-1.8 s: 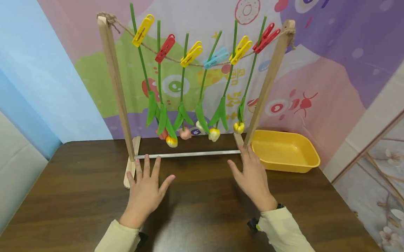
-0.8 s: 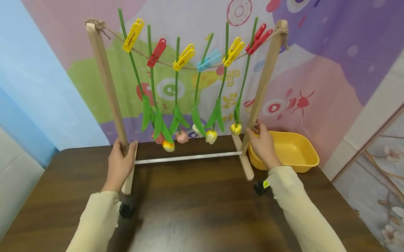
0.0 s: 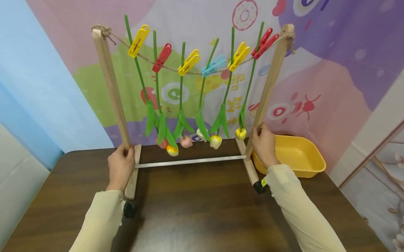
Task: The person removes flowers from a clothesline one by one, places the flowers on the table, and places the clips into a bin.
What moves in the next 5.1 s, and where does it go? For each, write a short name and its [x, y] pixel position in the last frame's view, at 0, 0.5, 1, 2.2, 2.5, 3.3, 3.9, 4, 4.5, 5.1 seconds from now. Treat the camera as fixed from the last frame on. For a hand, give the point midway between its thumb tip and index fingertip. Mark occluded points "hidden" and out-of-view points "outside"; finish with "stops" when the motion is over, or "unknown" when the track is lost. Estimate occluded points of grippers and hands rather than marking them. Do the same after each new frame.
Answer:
left hand: [134, 147] [135, 149] [134, 150] [133, 148] [134, 147] [130, 157] [133, 166] [134, 165] [138, 156] [145, 136]
right hand: [250, 127] [250, 129] [252, 129] [252, 131] [252, 129] [258, 133] [251, 143] [247, 145] [227, 143] [211, 135]

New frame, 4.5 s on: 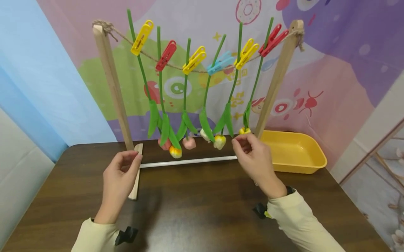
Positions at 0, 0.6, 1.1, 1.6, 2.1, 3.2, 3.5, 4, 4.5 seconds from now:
left hand: [141, 153] [148, 134] [149, 127] [147, 118] [146, 107] [149, 88] [150, 87] [150, 85] [153, 83]
right hand: [231, 141] [215, 133] [206, 130] [189, 119] [170, 100] [151, 48] [150, 37] [146, 28] [144, 32]

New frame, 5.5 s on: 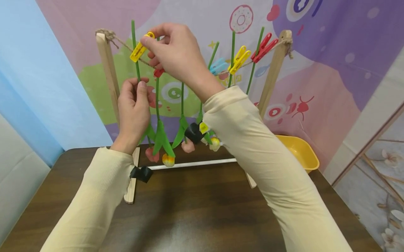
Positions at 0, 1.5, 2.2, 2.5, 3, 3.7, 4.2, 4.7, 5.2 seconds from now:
deep pink tulip: [146, 115] [133, 115] [129, 113] [129, 118] [127, 129] [133, 140] [137, 153] [138, 162] [147, 168]
yellow clothespin: [141, 47] [147, 34] [167, 29] [185, 41] [198, 61] [218, 87] [234, 107] [251, 121] [262, 130]
left hand: [147, 83] [140, 91] [138, 99] [142, 104] [147, 115] [160, 132] [167, 145] [170, 153] [177, 161]
right hand: [145, 44] [154, 33] [175, 30] [190, 42] [203, 63] [222, 86] [238, 105] [253, 117] [262, 127]

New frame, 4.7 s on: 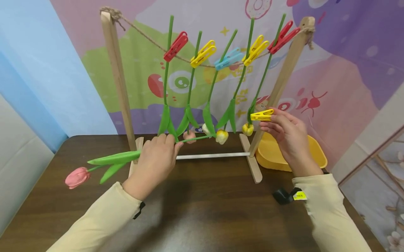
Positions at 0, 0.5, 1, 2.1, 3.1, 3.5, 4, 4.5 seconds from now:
deep pink tulip: [142, 153] [151, 159] [158, 162] [167, 168] [177, 173] [180, 174] [184, 173] [190, 172]
yellow clothespin: [261, 115] [272, 126] [277, 134] [273, 148] hidden hidden hidden [267, 155]
left hand: [175, 145] [181, 154] [188, 158] [196, 164] [203, 170] [205, 171] [207, 171] [212, 170]
right hand: [264, 112] [273, 122] [278, 130] [272, 145] [260, 149] [259, 150] [261, 151] [264, 154]

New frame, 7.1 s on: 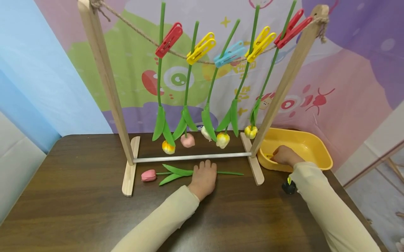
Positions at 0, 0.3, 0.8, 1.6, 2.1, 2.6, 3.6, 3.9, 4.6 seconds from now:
left hand: [210, 171] [209, 171] [206, 171] [188, 173] [180, 166] [167, 152] [157, 125] [154, 114] unknown
right hand: [267, 156] [266, 152] [261, 149] [243, 158] [228, 159] [216, 151] [200, 124] [192, 113] unknown

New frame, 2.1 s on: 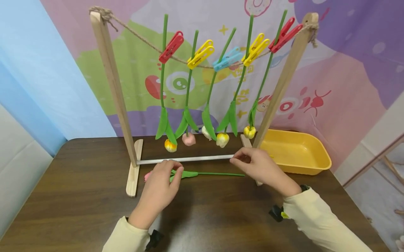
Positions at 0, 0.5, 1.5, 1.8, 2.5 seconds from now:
left hand: [182, 166] [170, 153] [160, 127] [157, 116] unknown
right hand: [228, 159] [217, 151] [200, 125] [193, 114] unknown

